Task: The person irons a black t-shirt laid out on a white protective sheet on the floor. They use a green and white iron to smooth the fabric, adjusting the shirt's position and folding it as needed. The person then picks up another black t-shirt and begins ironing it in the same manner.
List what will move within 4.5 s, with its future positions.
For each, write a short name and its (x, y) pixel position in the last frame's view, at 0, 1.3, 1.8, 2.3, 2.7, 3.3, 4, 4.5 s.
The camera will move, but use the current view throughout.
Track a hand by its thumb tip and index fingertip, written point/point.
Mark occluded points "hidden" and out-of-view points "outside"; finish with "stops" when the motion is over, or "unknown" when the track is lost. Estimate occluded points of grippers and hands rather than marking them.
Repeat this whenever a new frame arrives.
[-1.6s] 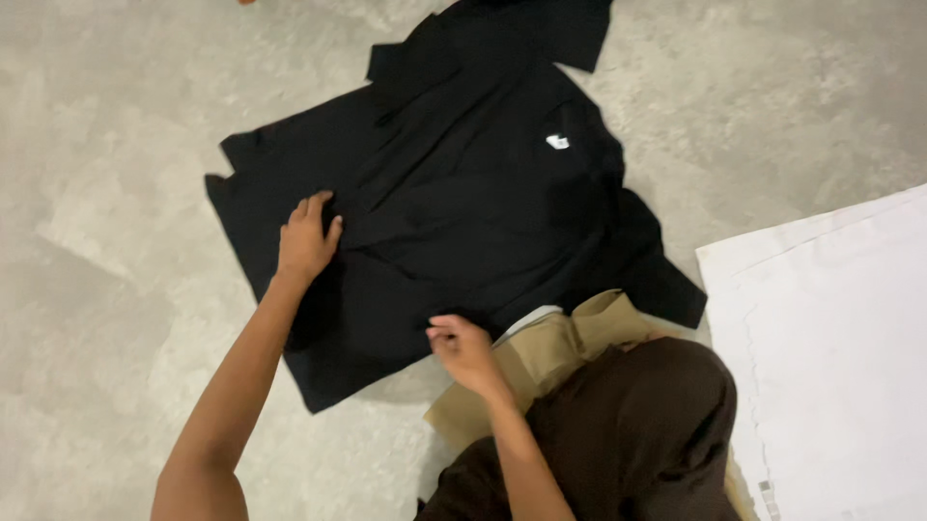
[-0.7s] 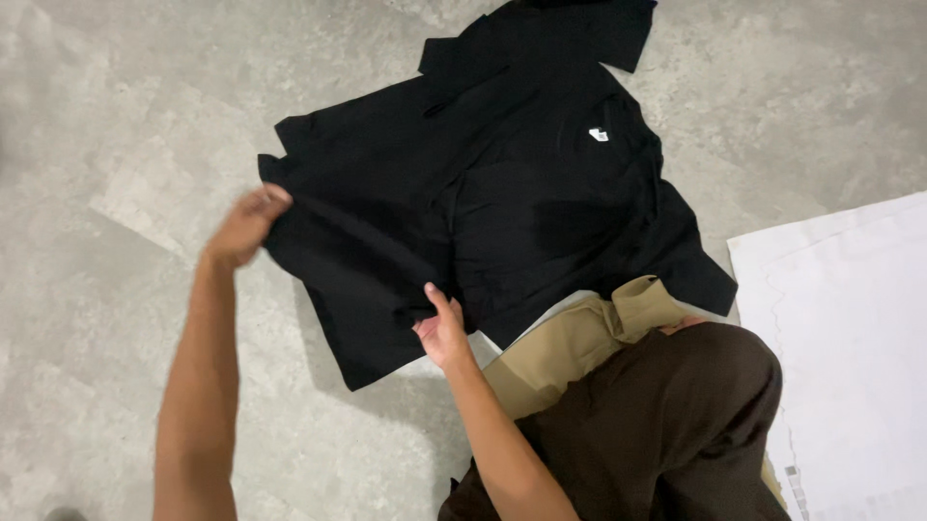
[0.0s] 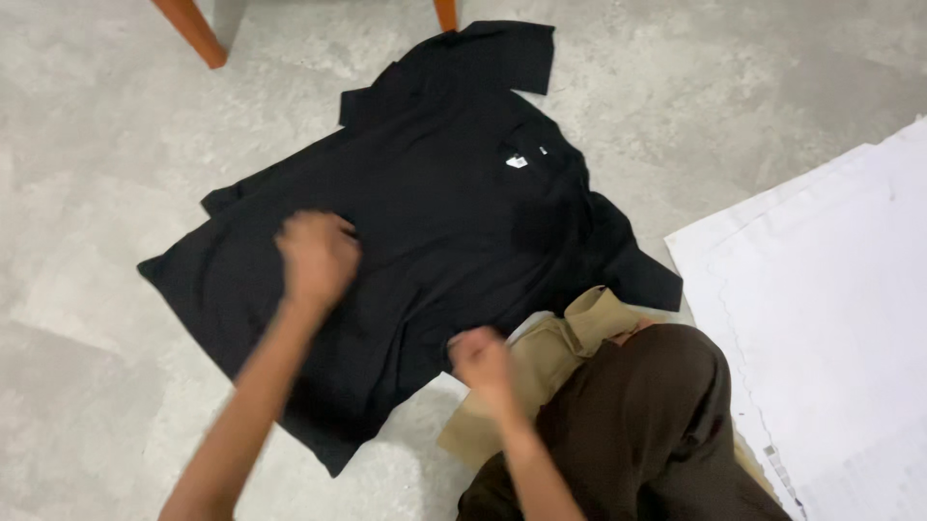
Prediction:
black t-shirt: (384, 260) (418, 241) (451, 215) (528, 234) hidden hidden hidden hidden
left hand: (346, 247)/(340, 234) (477, 90)/(478, 80) (476, 72)/(478, 62) (583, 139)/(596, 122) (887, 462)/(896, 468) outside outside outside
right hand: (460, 346)/(461, 352) (587, 232)/(588, 238) (605, 222)/(608, 224) (745, 255)/(759, 235) outside outside outside outside

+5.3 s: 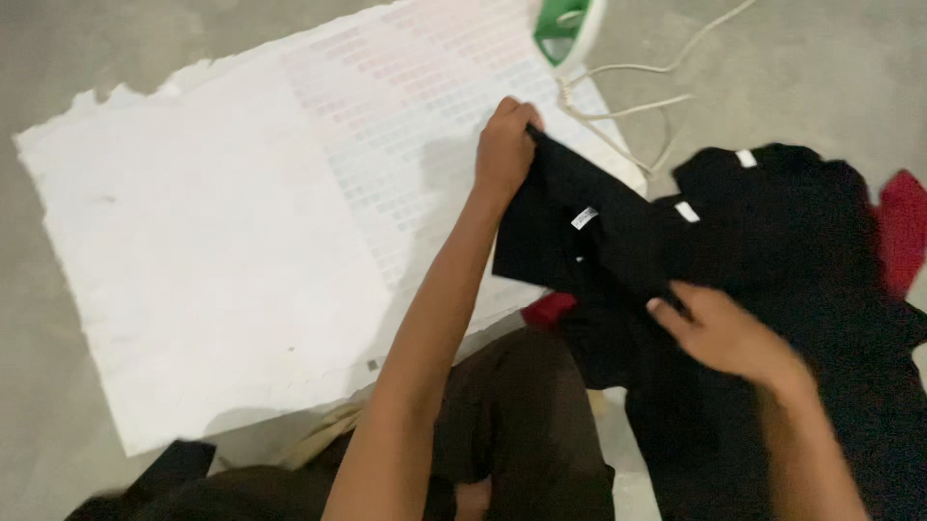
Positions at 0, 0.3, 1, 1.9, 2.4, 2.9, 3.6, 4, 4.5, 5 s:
black t-shirt: (637, 289) (484, 236) (232, 262) (286, 295) (274, 303) (285, 293) (282, 251) (287, 259) (293, 257) (295, 280)
left hand: (517, 141)/(539, 131) (354, 70)/(374, 45) (196, 341)/(175, 312) (173, 436)/(168, 467) (225, 238)/(210, 214) (226, 274)/(223, 250) (162, 154)/(143, 130) (136, 345)/(92, 340) (119, 390)/(118, 381) (159, 326)/(156, 327)
right hand: (651, 303)/(670, 322) (371, 330)/(390, 295) (324, 255)/(306, 241) (465, 227)/(467, 221) (421, 257)/(430, 243) (462, 167)/(469, 161) (457, 111)/(472, 82) (450, 223)/(471, 192) (526, 201)/(516, 191) (441, 227)/(435, 207)

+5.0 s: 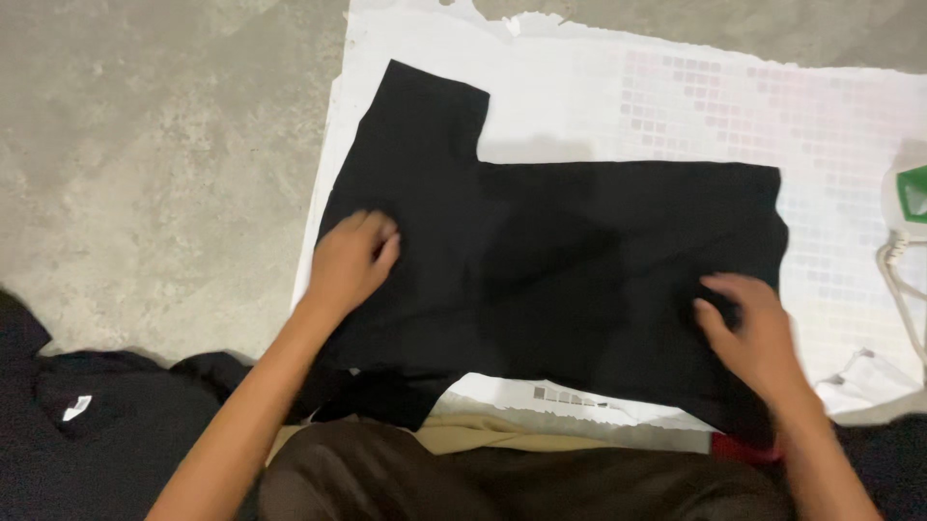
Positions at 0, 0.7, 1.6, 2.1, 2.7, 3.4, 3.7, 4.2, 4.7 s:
black t-shirt: (536, 275) (534, 274) (539, 282) (555, 282) (560, 266) (536, 237) (544, 260) stops
green and white iron: (910, 195) (910, 195) (910, 195) (910, 195) (910, 195) (910, 195) (910, 195) outside (572, 114)
left hand: (392, 242)/(386, 241) (429, 161)/(395, 109) (431, 165)/(414, 121) (427, 92)/(423, 69) (469, 74)/(456, 31) (633, 329)/(644, 290) (636, 328)/(653, 289) (640, 329)/(667, 290) (586, 312)/(603, 295)
right hand: (701, 308)/(706, 284) (639, 249)/(638, 224) (776, 228)/(799, 210) (794, 173)/(804, 171) (815, 181)/(839, 168) (814, 356)/(839, 338) (885, 332)/(923, 315) outside (557, 93)/(588, 77)

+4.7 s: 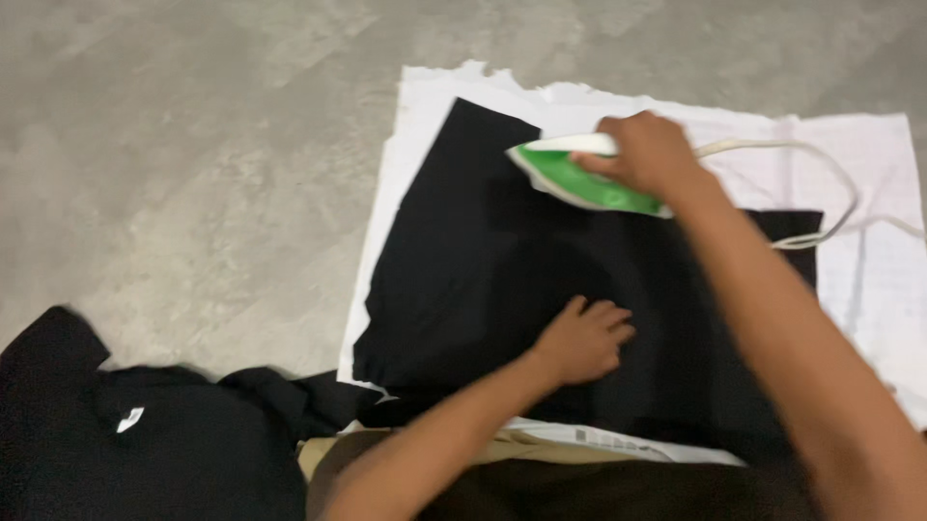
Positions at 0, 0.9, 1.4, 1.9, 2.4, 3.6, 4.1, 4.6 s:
green and white iron: (591, 175) (488, 150) (499, 137) (495, 134) (450, 184) (499, 135) (496, 166) (479, 226)
left hand: (607, 352)/(623, 335) (420, 286)/(419, 247) (420, 283)/(413, 244) (422, 283)/(415, 244) (420, 280)/(414, 241) (420, 281)/(416, 241) (419, 280)/(416, 242) (410, 280)/(395, 243)
right hand: (577, 157)/(603, 141) (472, 141)/(510, 128) (487, 116)/(528, 114) (478, 120)/(519, 114) (446, 183)/(479, 164) (477, 125)/(520, 117) (479, 164)/(522, 156) (466, 222)/(500, 208)

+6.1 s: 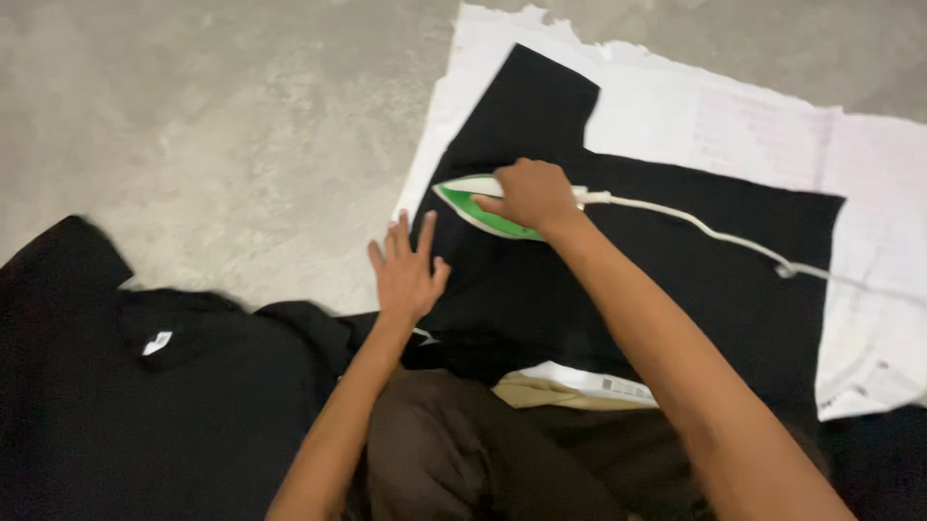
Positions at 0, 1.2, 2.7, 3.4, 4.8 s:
green and white iron: (504, 205) (617, 202) (819, 211) (617, 197) (782, 226)
left hand: (438, 261)/(425, 212) (493, 232)/(483, 183) (661, 276)/(685, 252) (788, 352)/(804, 291) (520, 214)/(515, 177)
right hand: (472, 196)/(503, 188) (587, 187)/(613, 197) (805, 175)/(842, 212) (583, 192)/(608, 196) (761, 216)/(788, 232)

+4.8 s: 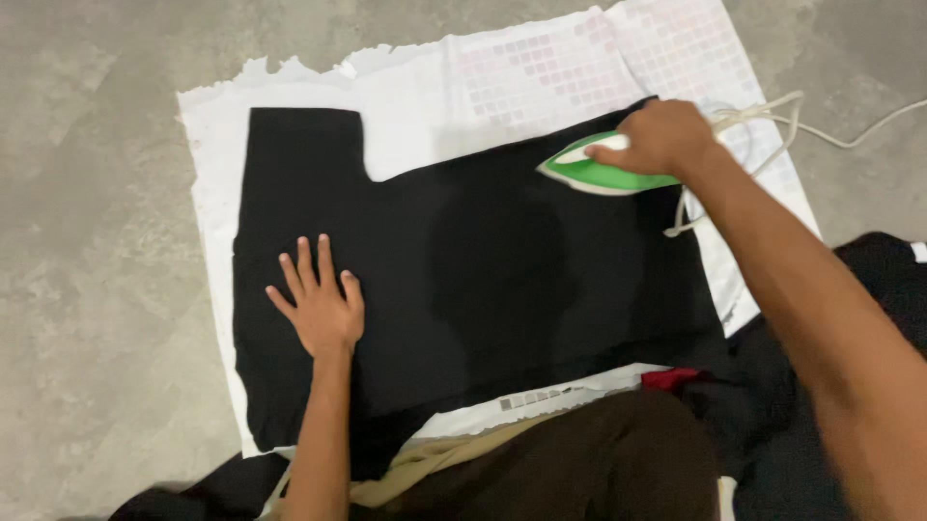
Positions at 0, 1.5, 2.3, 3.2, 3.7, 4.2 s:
green and white iron: (611, 164) (334, 288) (307, 288) (394, 300) (333, 301) (615, 219)
left hand: (347, 278)/(326, 242) (268, 342)/(242, 264) (260, 358)/(245, 264) (295, 400)/(228, 333) (307, 403)/(225, 333) (302, 407)/(237, 327)
right hand: (582, 166)/(624, 164) (292, 302)/(342, 268) (267, 310)/(313, 274) (365, 321)/(408, 289) (293, 323)/(343, 284) (593, 226)/(634, 208)

